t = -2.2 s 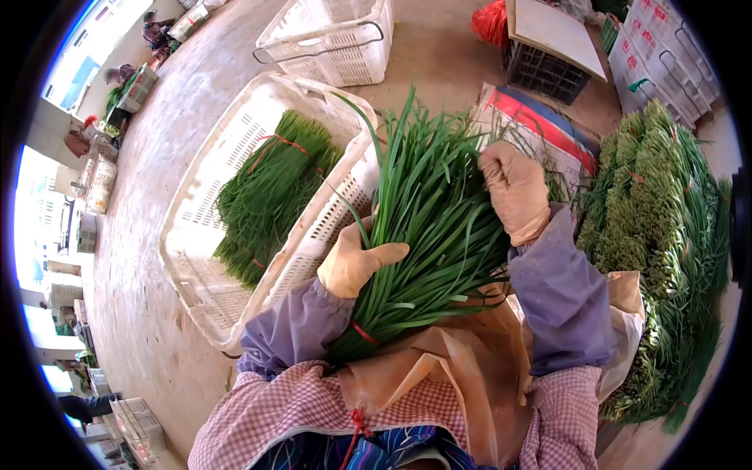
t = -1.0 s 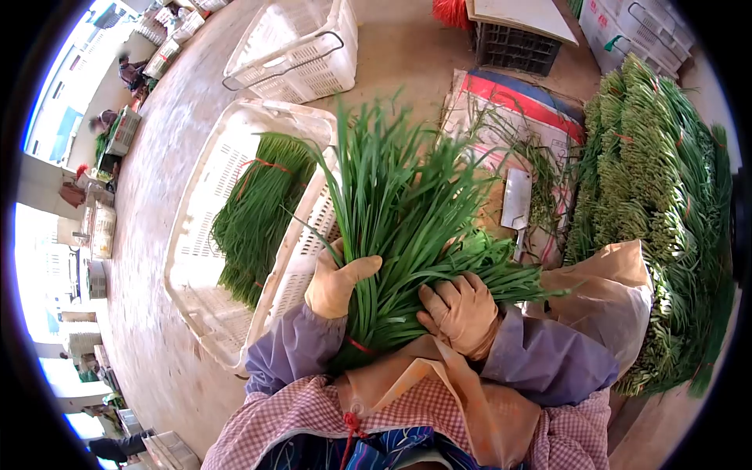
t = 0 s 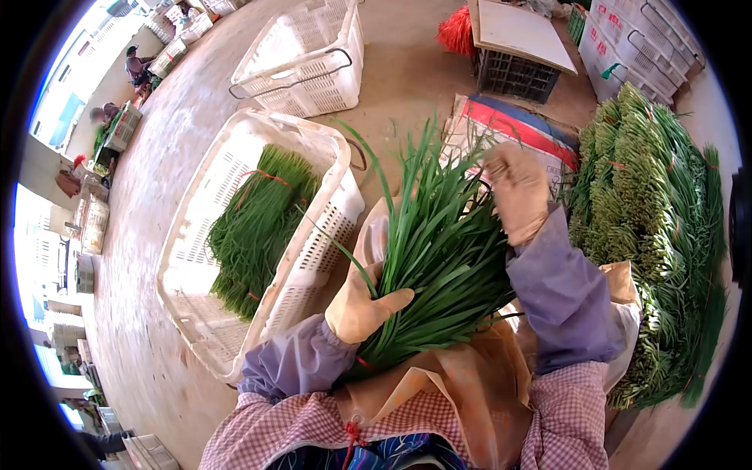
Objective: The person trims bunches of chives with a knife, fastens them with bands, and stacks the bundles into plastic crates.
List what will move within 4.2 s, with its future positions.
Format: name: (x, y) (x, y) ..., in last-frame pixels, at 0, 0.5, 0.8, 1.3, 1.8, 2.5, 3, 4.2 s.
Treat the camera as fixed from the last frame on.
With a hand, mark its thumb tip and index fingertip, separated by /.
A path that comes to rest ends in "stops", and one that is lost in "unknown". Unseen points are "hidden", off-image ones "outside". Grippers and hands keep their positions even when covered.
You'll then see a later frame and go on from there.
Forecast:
bunch of green chives with red tie: (432, 268) (441, 267) (446, 262) (437, 270) (434, 275) (421, 273) (399, 268) (409, 269)
left hand: (407, 295)/(408, 271) (419, 294)/(417, 275) (420, 291)/(418, 265) (413, 288)/(410, 259) (414, 302)/(404, 229) (399, 293)/(393, 260) (381, 287)/(380, 257) (379, 280)/(376, 242)
right hand: (491, 151)/(489, 155) (443, 191)/(442, 182) (511, 151)/(507, 148) (500, 164)/(500, 155) (429, 340)/(448, 310) (464, 307)/(467, 289) (423, 320)/(424, 305) (444, 324)/(441, 281)

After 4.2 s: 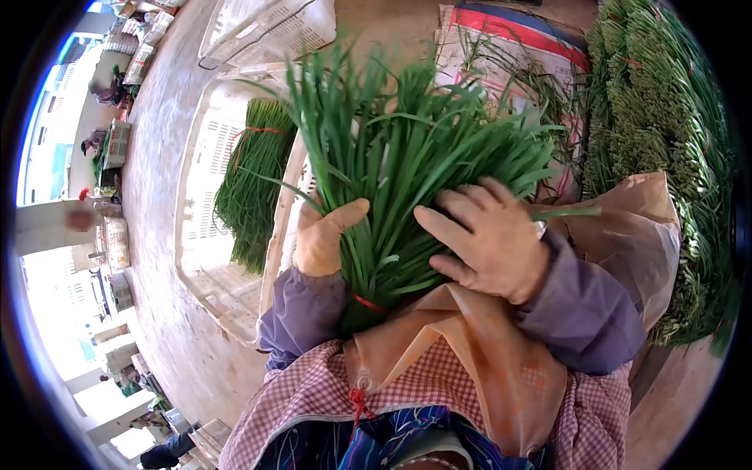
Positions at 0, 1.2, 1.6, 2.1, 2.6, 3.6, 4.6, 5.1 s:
bunch of green chives with red tie: (397, 188) (460, 190) (451, 191) (434, 176) (447, 164) (375, 201) (387, 206) (386, 201)
left hand: (363, 207)/(355, 163) (395, 266)/(377, 161) (403, 263)/(383, 171) (365, 227)/(365, 154) (364, 236)/(364, 163) (371, 235)/(355, 182) (362, 241)/(361, 187) (385, 260)/(348, 186)
right hand: (452, 250)/(437, 196) (619, 113)/(612, 110) (517, 206)/(520, 196) (607, 171)/(613, 152) (448, 230)/(451, 223) (540, 143)/(526, 151) (542, 142)/(528, 109) (464, 207)/(444, 161)

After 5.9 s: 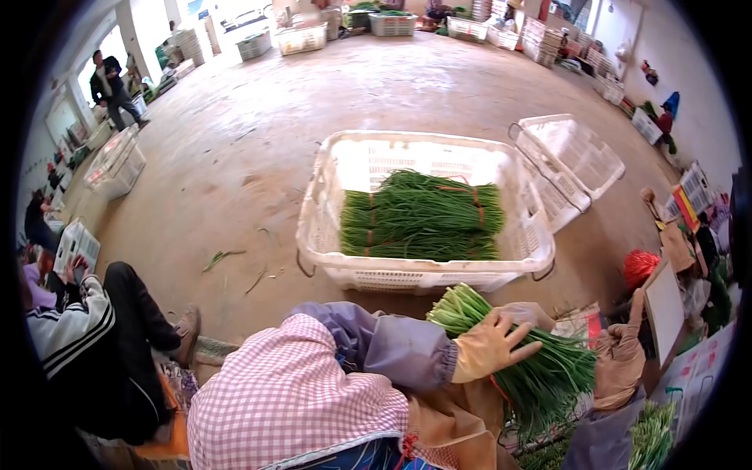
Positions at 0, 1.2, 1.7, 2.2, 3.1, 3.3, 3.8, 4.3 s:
bunch of green chives with red tie: (519, 358) (525, 361) (529, 375) (524, 379) (520, 381) (513, 374) (483, 360) (470, 352)
left hand: (508, 355)/(541, 340) (466, 371)/(525, 342) (467, 377)/(522, 360) (465, 385)/(507, 374) (463, 384)/(497, 379) (471, 386)/(500, 382) (474, 394)/(501, 388) (466, 398)/(487, 384)
right hand: (619, 329)/(640, 294) (567, 421)/(581, 406) (562, 422)/(573, 413) (549, 417)/(565, 403) (559, 443)/(567, 435) (557, 441)/(566, 433) (485, 403)/(534, 361) (472, 397)/(517, 352)

